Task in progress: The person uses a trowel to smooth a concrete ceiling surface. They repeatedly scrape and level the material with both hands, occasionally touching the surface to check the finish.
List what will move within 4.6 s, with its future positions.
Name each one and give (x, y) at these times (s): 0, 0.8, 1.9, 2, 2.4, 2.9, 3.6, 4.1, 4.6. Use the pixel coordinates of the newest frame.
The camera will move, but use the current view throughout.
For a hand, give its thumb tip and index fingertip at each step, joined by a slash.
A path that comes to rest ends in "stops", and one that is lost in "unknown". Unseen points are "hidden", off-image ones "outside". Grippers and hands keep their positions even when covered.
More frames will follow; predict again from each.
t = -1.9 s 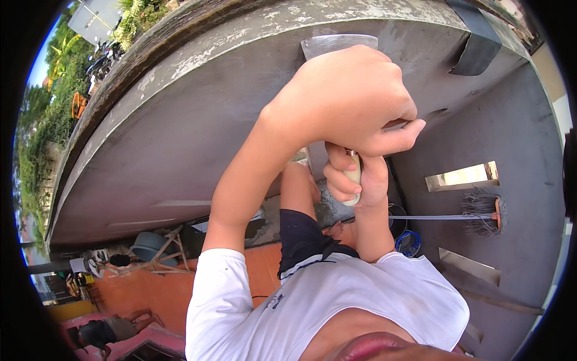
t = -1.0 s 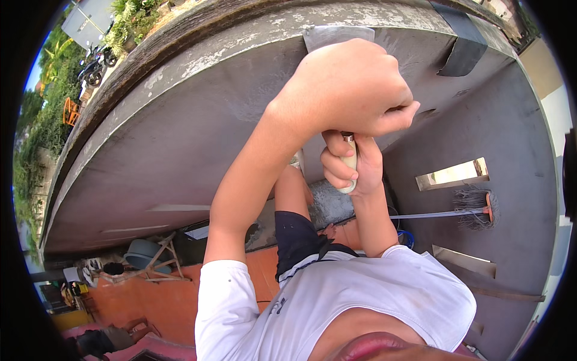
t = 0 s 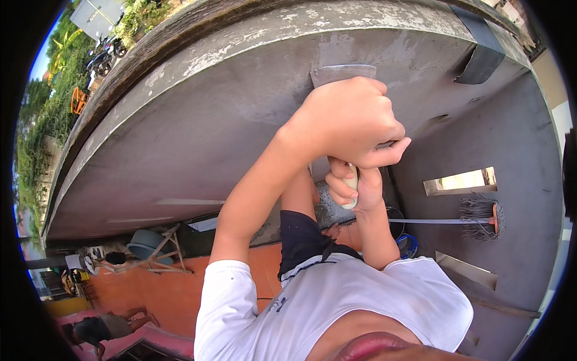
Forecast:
metal scraper trowel with cream handle: (343, 73) (349, 68) (339, 50) (337, 72) (335, 73) (337, 68) (338, 72) (346, 55) (364, 19)
left hand: (402, 140)/(367, 137) (409, 141)/(377, 134) (401, 134)/(367, 135) (397, 139)/(364, 139) (395, 140)/(364, 139) (401, 142)/(370, 139) (400, 138)/(371, 137) (408, 130)/(376, 127) (435, 111)/(400, 102)
right hand: (361, 146)/(337, 155) (366, 142)/(338, 155) (358, 141)/(333, 161) (357, 145)/(332, 163) (357, 149)/(333, 162) (364, 147)/(342, 159) (361, 142)/(335, 154) (367, 133)/(343, 142) (379, 112)/(348, 118)

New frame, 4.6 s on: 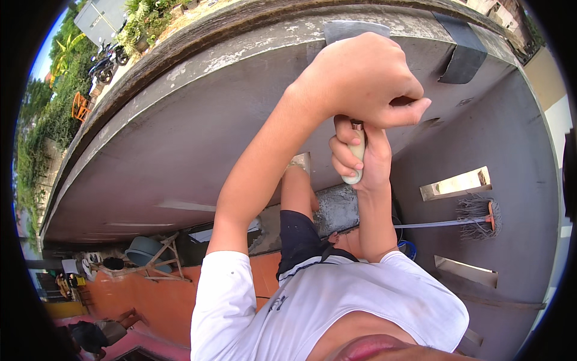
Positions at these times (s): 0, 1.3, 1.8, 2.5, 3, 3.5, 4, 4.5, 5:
metal scraper trowel with cream handle: (354, 30) (366, 228) (348, 172) (325, 119) (333, 114) (337, 102) (335, 117) (334, 105) (339, 102)
left hand: (417, 104)/(386, 100) (346, 130)/(342, 98) (347, 177)/(329, 146) (312, 117)/(344, 122) (323, 106)/(354, 110) (322, 97)/(356, 104) (319, 107)/(354, 115) (321, 93)/(356, 104) (324, 92)/(361, 103)
right hand: (369, 109)/(343, 115) (367, 235)/(365, 230) (366, 196)/(354, 173) (340, 157)/(334, 151) (349, 153)/(351, 150) (350, 148)/(349, 148) (346, 157)/(347, 155) (346, 145)/(345, 144) (353, 148)/(345, 148)

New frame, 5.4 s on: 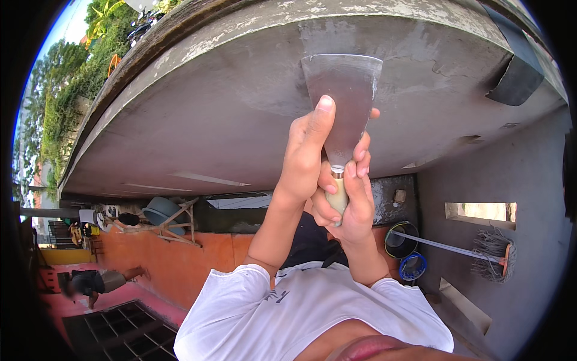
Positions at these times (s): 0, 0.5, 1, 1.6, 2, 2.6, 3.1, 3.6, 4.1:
metal scraper trowel with cream handle: (344, 110) (345, 91) (345, 106) (343, 86) (345, 106) (350, 93) (344, 111) (330, 82) (332, 98)
left hand: (319, 94)/(371, 113) (316, 70)/(377, 93) (320, 88)/(375, 109) (314, 68)/(376, 91) (322, 88)/(370, 110) (323, 79)/(376, 104) (320, 91)/(371, 115) (295, 72)/(358, 89) (305, 84)/(356, 104)
right hand: (353, 164)/(353, 164) (358, 151)/(351, 155) (354, 162)/(356, 162) (356, 151)/(360, 153) unknown

